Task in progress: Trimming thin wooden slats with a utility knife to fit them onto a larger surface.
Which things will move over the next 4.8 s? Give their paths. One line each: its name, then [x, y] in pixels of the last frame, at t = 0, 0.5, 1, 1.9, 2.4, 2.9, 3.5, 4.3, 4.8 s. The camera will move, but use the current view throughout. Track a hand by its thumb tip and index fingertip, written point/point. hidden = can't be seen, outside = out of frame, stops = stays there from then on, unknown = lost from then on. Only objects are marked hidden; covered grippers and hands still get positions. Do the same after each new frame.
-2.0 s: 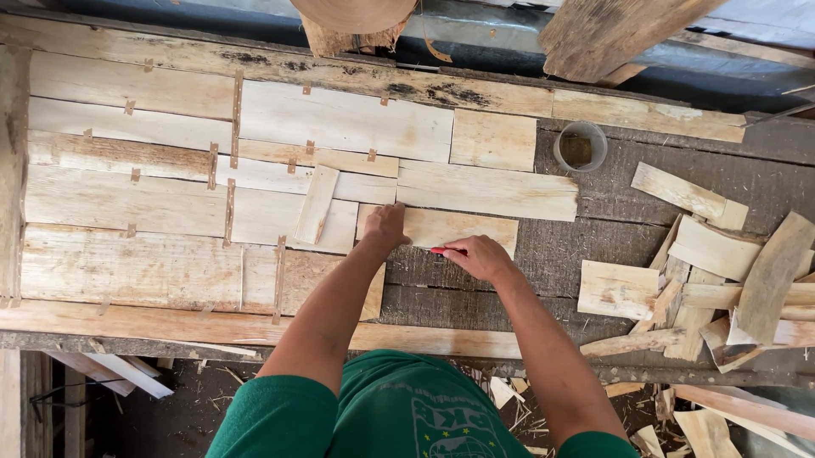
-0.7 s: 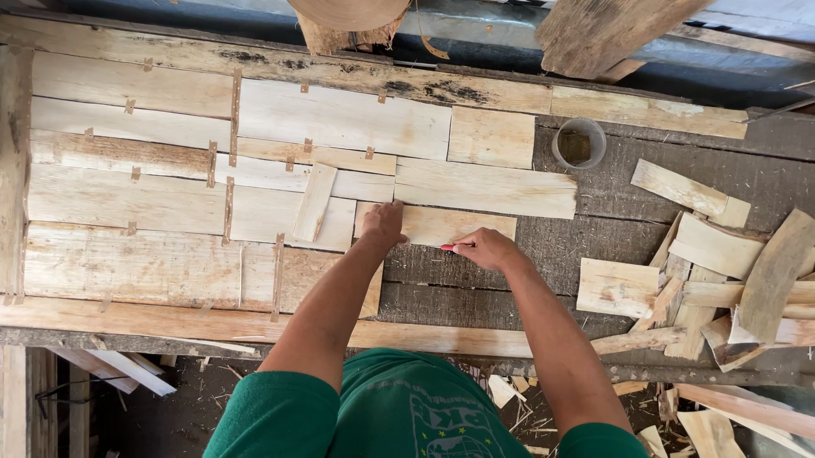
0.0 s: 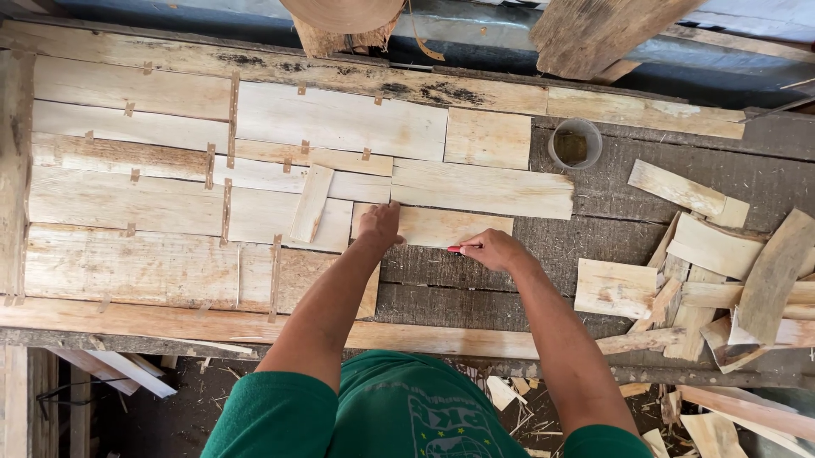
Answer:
red utility knife: [460, 248] [480, 250] [482, 253] [487, 248] [499, 249] [507, 251] [521, 251] [525, 254] [496, 260]
long thin wood sliver: hidden hidden hidden hidden hidden hidden [478, 249] [479, 254] [459, 267]
left hand: [405, 244]/[390, 210] [404, 244]/[390, 208] [412, 229]/[410, 215] [456, 245]/[430, 218] [457, 244]/[432, 216] [456, 244]/[432, 217] [456, 244]/[432, 217] [456, 244]/[436, 221] [428, 248]/[428, 226]
right hand: [461, 252]/[460, 248] [482, 254]/[480, 250] [484, 255]/[483, 250] [490, 252]/[487, 249] [503, 252]/[501, 250] [514, 253]/[509, 251] [525, 252]/[523, 252] [527, 261]/[521, 251] [506, 270]/[505, 259]

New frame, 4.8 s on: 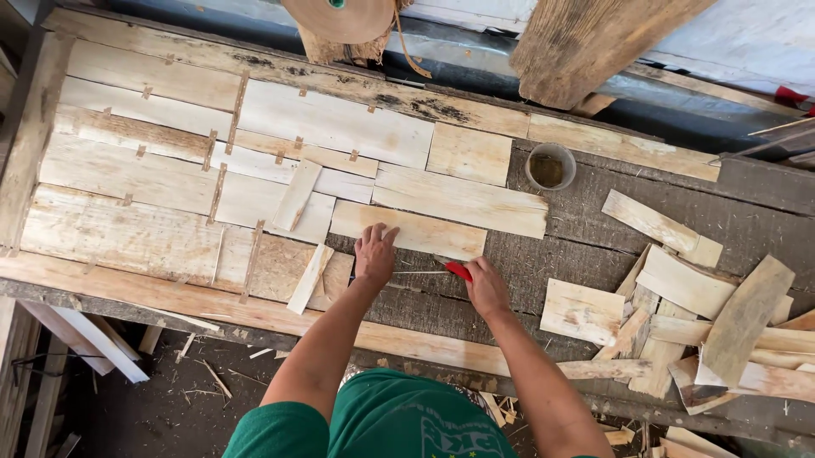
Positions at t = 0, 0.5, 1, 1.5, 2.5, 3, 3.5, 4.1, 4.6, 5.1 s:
red utility knife: [457, 270] [461, 321] [452, 354] [429, 309] [378, 259] [411, 245] [407, 248] [403, 247] [380, 234] [354, 228]
long thin wood sliver: [422, 272] [425, 325] [427, 386] hidden hidden hidden hidden hidden hidden hidden
left hand: [392, 250]/[396, 228] [392, 261]/[399, 246] [388, 282]/[395, 266] [348, 258]/[352, 239] [333, 234]/[338, 208] [339, 248]/[341, 214] stops
right hand: [466, 280]/[466, 269] [462, 331]/[463, 330] [456, 366]/[452, 354] [425, 316]/[428, 312] [373, 271]/[379, 259] [406, 256]/[418, 241] [404, 259]/[413, 242] [403, 260]/[410, 243] [383, 247]/[385, 220] [358, 243]/[361, 218]

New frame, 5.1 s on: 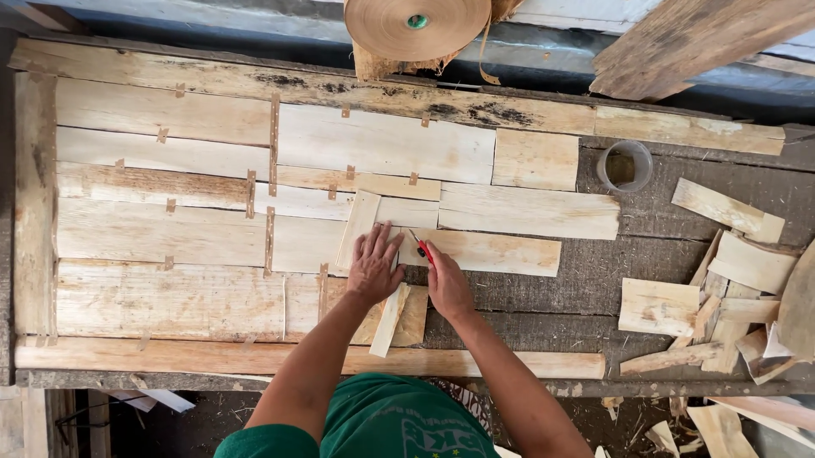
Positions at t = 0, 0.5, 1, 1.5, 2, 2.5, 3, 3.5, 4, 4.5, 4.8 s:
red utility knife: [424, 251] [434, 248] [427, 250] [420, 248] [424, 236] [428, 226] [430, 236] [403, 245] [402, 244] [400, 241] [410, 237]
left hand: [404, 265]/[399, 232] [404, 263]/[399, 232] [405, 261]/[397, 232] [397, 253]/[395, 225] [397, 254]/[399, 226] [395, 255]/[401, 224] [396, 261]/[399, 225] [392, 251]/[392, 221] stops
right hand: [430, 265]/[430, 239] [439, 264]/[440, 239] [430, 271]/[437, 239] [421, 276]/[432, 238] [429, 259]/[437, 225] [435, 250]/[438, 217] [436, 261]/[440, 229] [404, 273]/[415, 235] [402, 271]/[414, 232] stops

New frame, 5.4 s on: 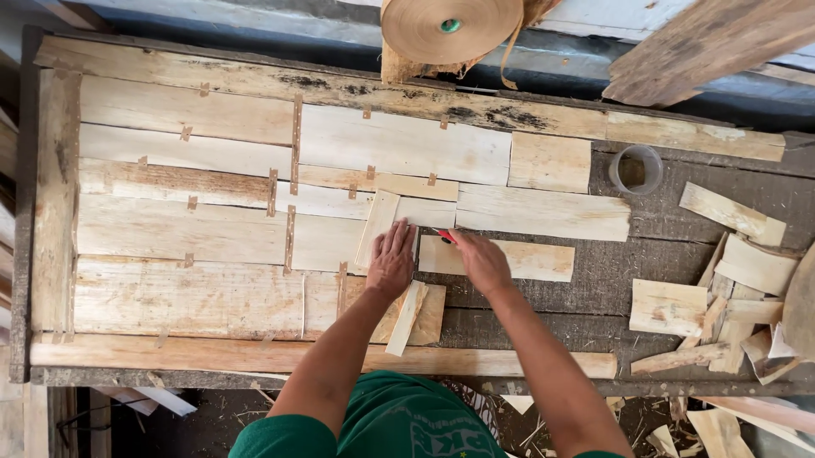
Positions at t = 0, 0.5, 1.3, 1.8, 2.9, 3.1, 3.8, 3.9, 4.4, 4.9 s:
red utility knife: [444, 234] [443, 229] [440, 226] [437, 223] [440, 224] [444, 224] [458, 226] [461, 226] [440, 233] [437, 225]
right hand: [459, 243]/[452, 231] [460, 231]/[447, 222] [473, 230]/[445, 219] [470, 225]/[445, 214] [471, 226]/[451, 218] [480, 227]/[454, 217] [492, 229]/[468, 219] [495, 230]/[472, 220] [443, 239]/[441, 228] [437, 232]/[443, 231]

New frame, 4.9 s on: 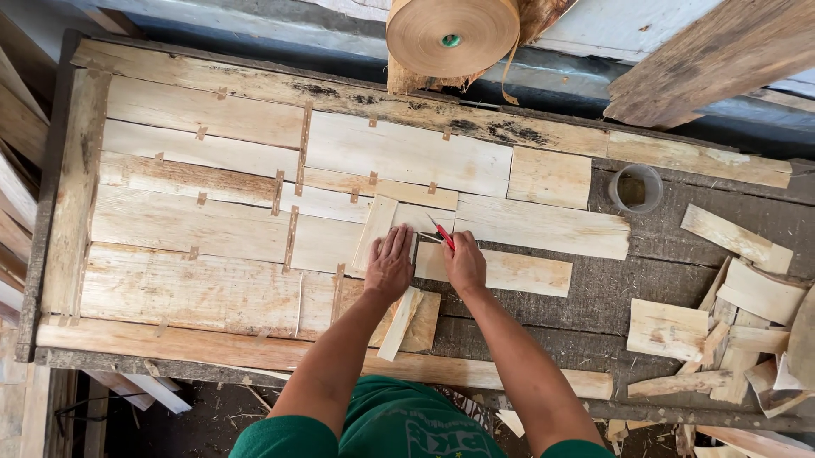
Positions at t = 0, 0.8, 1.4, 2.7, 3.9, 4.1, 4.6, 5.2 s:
red utility knife: [444, 235] [469, 267] [465, 261] [465, 259] [467, 251] [467, 252] [469, 257] [469, 286]
short thin wood sliver: [429, 238] [442, 301] stops
left hand: [409, 263]/[407, 228] [409, 258]/[408, 227] [409, 257]/[409, 227] [406, 256]/[420, 235] [405, 258]/[419, 237] [406, 257]/[420, 237] [408, 259]/[414, 241] [405, 264]/[409, 251]
right hand: [443, 242]/[450, 242] [462, 289]/[476, 245] [460, 284]/[474, 239] [458, 276]/[476, 243] [473, 263]/[482, 237] [471, 264]/[481, 238] [474, 267]/[480, 241] [462, 292]/[469, 288]

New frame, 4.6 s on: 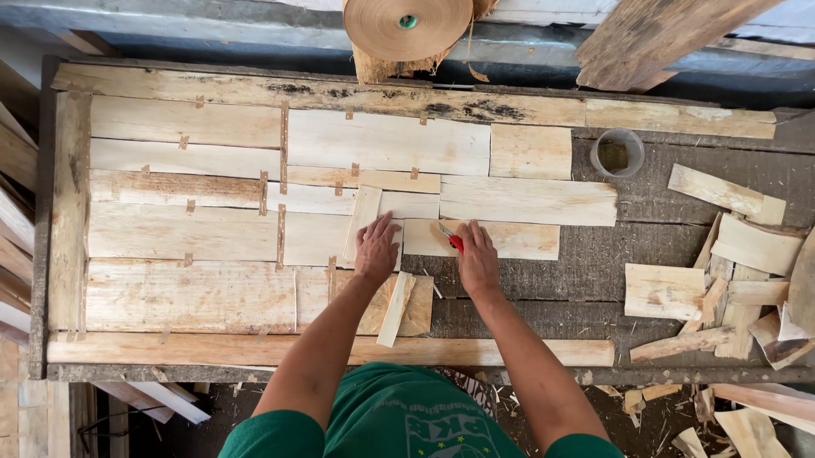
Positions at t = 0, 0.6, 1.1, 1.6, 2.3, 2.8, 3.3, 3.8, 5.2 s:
red utility knife: [455, 240] [457, 269] [446, 284] [449, 313] [443, 295] [437, 291] [453, 279] [457, 278] [482, 275]
short pale layered wooden slats: [363, 221] [363, 221] [363, 221] [363, 221] [363, 221] [362, 224] [386, 229] [396, 243] [347, 258]
left hand: [394, 247]/[399, 229] [392, 252]/[395, 239] [411, 306]/[389, 290] [397, 306]/[392, 296] [389, 306]/[391, 296] [368, 257]/[344, 237] [398, 256]/[397, 252] [410, 263]/[412, 265] [397, 278]/[397, 271]
right hand: [461, 250]/[464, 223] [450, 275]/[458, 271] [441, 293]/[452, 288] [440, 322]/[447, 322] [425, 301]/[426, 298] [422, 298]/[428, 291] [435, 283]/[436, 275] [442, 285]/[441, 281] [464, 279]/[466, 276]

